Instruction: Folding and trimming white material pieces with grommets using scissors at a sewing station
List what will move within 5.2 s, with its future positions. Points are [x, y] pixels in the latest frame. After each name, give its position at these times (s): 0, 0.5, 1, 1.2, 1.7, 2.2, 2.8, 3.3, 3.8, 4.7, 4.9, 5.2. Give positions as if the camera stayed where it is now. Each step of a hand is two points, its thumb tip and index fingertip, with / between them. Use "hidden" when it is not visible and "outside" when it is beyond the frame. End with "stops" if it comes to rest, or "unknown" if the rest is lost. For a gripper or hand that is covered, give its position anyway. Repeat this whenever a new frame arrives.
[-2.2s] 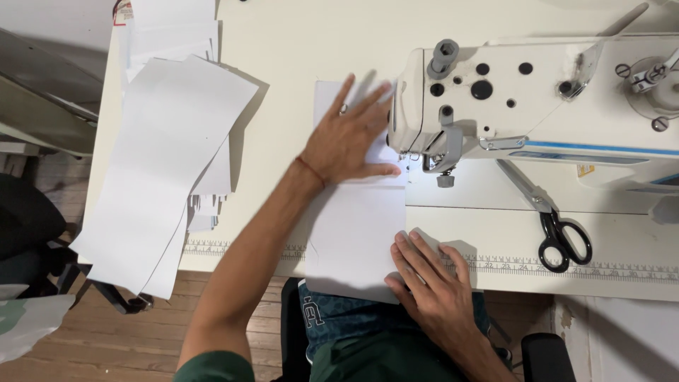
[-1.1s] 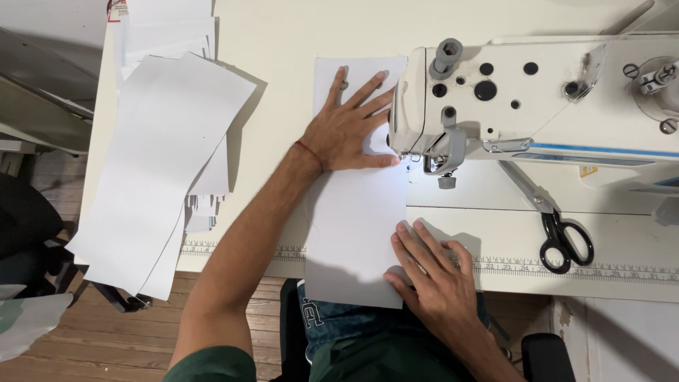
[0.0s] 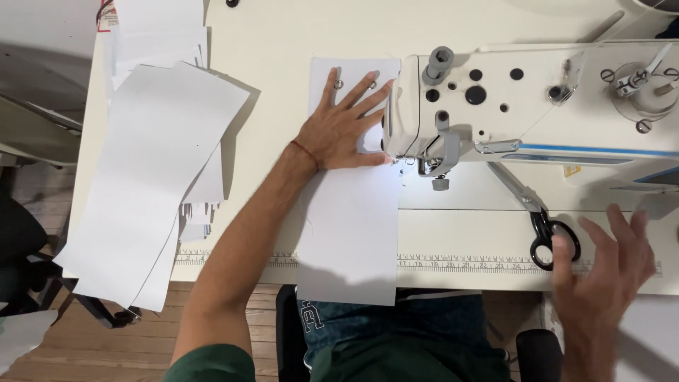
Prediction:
long white sewn panel with two grommets: [349, 180] [353, 182] [356, 178] [354, 179] [328, 167] [307, 186] [307, 191] stops
black-handled scissors: [536, 210] [539, 211] [544, 212] [547, 211] [506, 250] [388, 238] [382, 210] [314, 251] [315, 246] [272, 231] [287, 246] [344, 253]
left hand: [391, 162]/[397, 103] [305, 84]/[307, 79] [342, 130]/[315, 84] [345, 126]/[329, 118] [314, 115]/[292, 109] [281, 146]/[238, 118] [273, 174]/[235, 138] [261, 198]/[255, 195] [258, 200]/[252, 198] [249, 223]/[233, 205] [195, 291]/[185, 277] [123, 335]/[90, 312]
right hand: [564, 240]/[585, 223] [549, 249]/[561, 230] [554, 251]/[559, 214] [557, 258]/[567, 212] [502, 291]/[500, 259] [408, 258]/[373, 256] [389, 233]/[374, 234] [346, 252]/[329, 283] [345, 248]/[333, 277] [294, 244]/[290, 259] [317, 266]/[311, 273] [372, 279]/[360, 276]

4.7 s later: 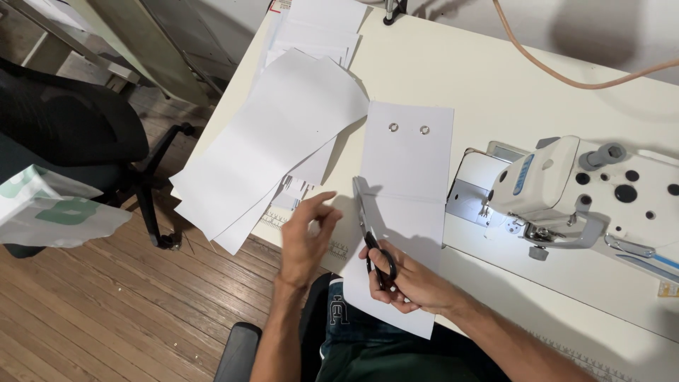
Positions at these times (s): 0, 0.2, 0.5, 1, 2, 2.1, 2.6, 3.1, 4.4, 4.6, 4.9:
long white sewn panel with two grommets: [401, 212] [401, 212] [401, 212] [400, 206] [393, 232] [393, 232] [395, 236] [397, 236] [404, 199] [403, 172] [388, 167]
black-handled scissors: [369, 238] [378, 256] [427, 283] [465, 307] [439, 249] [438, 237] [435, 191] [504, 286] [617, 288] stops
left hand: [335, 218]/[330, 197] [272, 257]/[269, 241] [205, 267]/[191, 238] [435, 128]/[434, 93] [432, 130]/[424, 138] [432, 129]/[425, 137] [432, 132]/[428, 132] [186, 184]/[194, 206] [358, 197]/[340, 184] [311, 158]/[289, 136] [277, 149]/[273, 143]
right hand: [373, 253]/[361, 263] [388, 281]/[374, 283] [432, 315]/[418, 306] [466, 348]/[455, 322] [454, 269]/[416, 272] [456, 257]/[415, 260] [441, 201]/[413, 209] [511, 324]/[489, 304] [381, 301]/[380, 254] [372, 260]/[380, 225] [373, 247]/[380, 214]

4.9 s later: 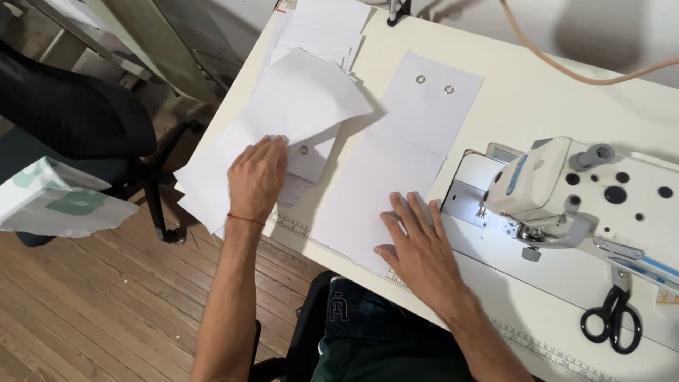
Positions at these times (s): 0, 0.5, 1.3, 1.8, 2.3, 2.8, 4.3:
long plain white strip: [276, 133] [114, 151] [281, 259] [362, 226] [368, 247] [416, 232] [382, 162]
short white piece with two grommets: [309, 155] [309, 155] [344, 109] [404, 276] [461, 305] [511, 342] [430, 251]
left hand: [285, 149]/[281, 143] [34, 129]/[48, 122] [292, 219]/[301, 219] [339, 204]/[335, 217] [351, 215]/[349, 224] [435, 177]/[425, 197] [387, 227]/[398, 203]
right hand: [377, 248]/[385, 215] [343, 173]/[326, 163] [416, 92]/[417, 83] [447, 294]/[445, 277] [497, 329]/[502, 275] [543, 337]/[534, 308] [489, 292]/[494, 269]

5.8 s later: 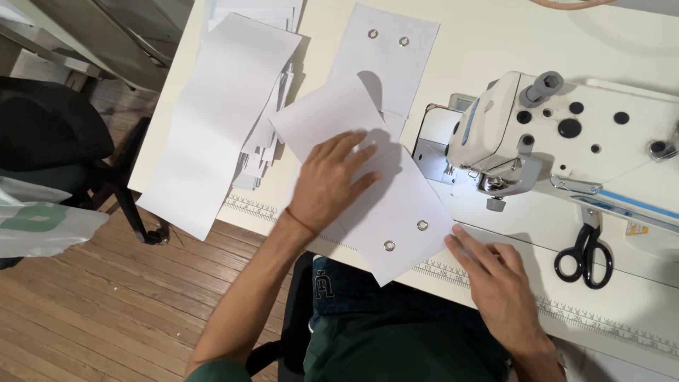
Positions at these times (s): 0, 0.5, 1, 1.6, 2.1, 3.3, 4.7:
long plain white strip: [334, 119] [355, 121] [389, 106] [411, 95] [420, 86] [418, 98] [422, 94]
short white piece with two grommets: [394, 214] [406, 228] [414, 225] [410, 217] [403, 204] [401, 209] [396, 206]
left hand: [379, 176]/[372, 149] [413, 195]/[416, 160] [425, 196]/[436, 163] [426, 190]/[443, 161] [425, 181]/[442, 159] [423, 229]/[441, 174] [416, 230]/[438, 176]
right hand: [474, 263]/[450, 237] [465, 288]/[461, 267] [457, 301]/[460, 281] [444, 302]/[446, 277] [430, 298]/[434, 273] [447, 298]/[444, 279] [429, 298]/[429, 276]

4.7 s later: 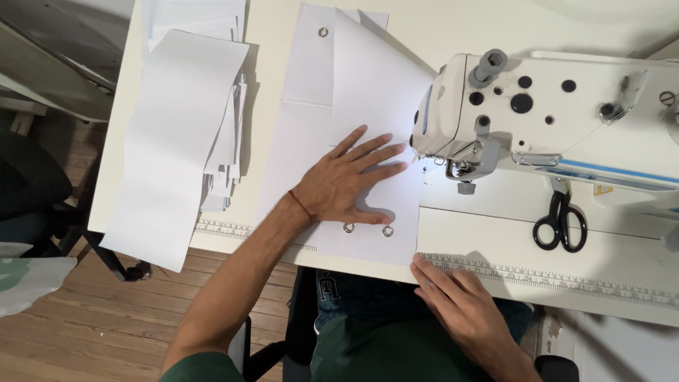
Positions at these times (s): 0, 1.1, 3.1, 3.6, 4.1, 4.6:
short white piece with two grommets: [370, 202] [374, 204] [372, 205] [374, 201] [373, 196] [376, 188]
left hand: [394, 222]/[406, 164] [413, 223]/[417, 168] [412, 221]/[415, 169] [412, 216]/[416, 164] [410, 212]/[414, 160] [410, 205]/[412, 154]
right hand: [417, 288]/[414, 266] [465, 194]/[467, 185] unknown

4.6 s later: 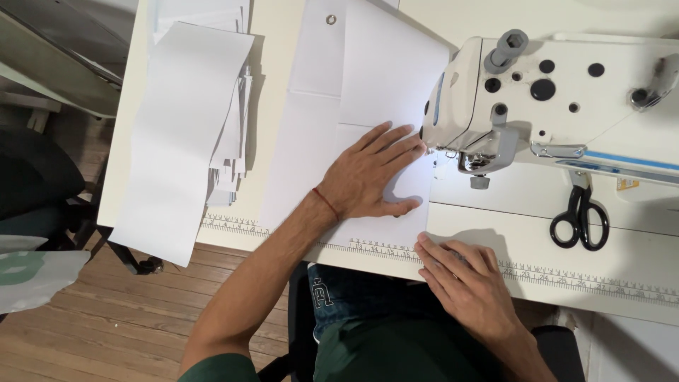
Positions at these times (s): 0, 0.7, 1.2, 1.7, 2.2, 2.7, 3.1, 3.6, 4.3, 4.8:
long plain white strip: [390, 66] [392, 60] [393, 54] [394, 50] [402, 41] [402, 42] [404, 40] [405, 36] [405, 32] [406, 25]
short white piece with two grommets: [385, 183] [385, 173] [386, 169] [387, 163] [387, 154] [386, 146] [388, 141] [390, 133] [393, 121] [395, 111]
left hand: [421, 201]/[423, 148] [420, 190]/[421, 137] [410, 185]/[417, 115] [408, 182]/[417, 106] [411, 174]/[425, 101] [421, 212]/[421, 134] [423, 207]/[426, 124] [423, 197]/[423, 120] [424, 184]/[433, 96] [426, 175]/[433, 87]
right hand: [422, 267]/[415, 245] [424, 257]/[417, 236] [427, 255]/[430, 231] [424, 251]/[423, 225] [427, 242]/[422, 219] [430, 234]/[424, 210] [429, 234]/[424, 203] [572, 238]/[591, 217] [624, 242]/outside [625, 240]/outside

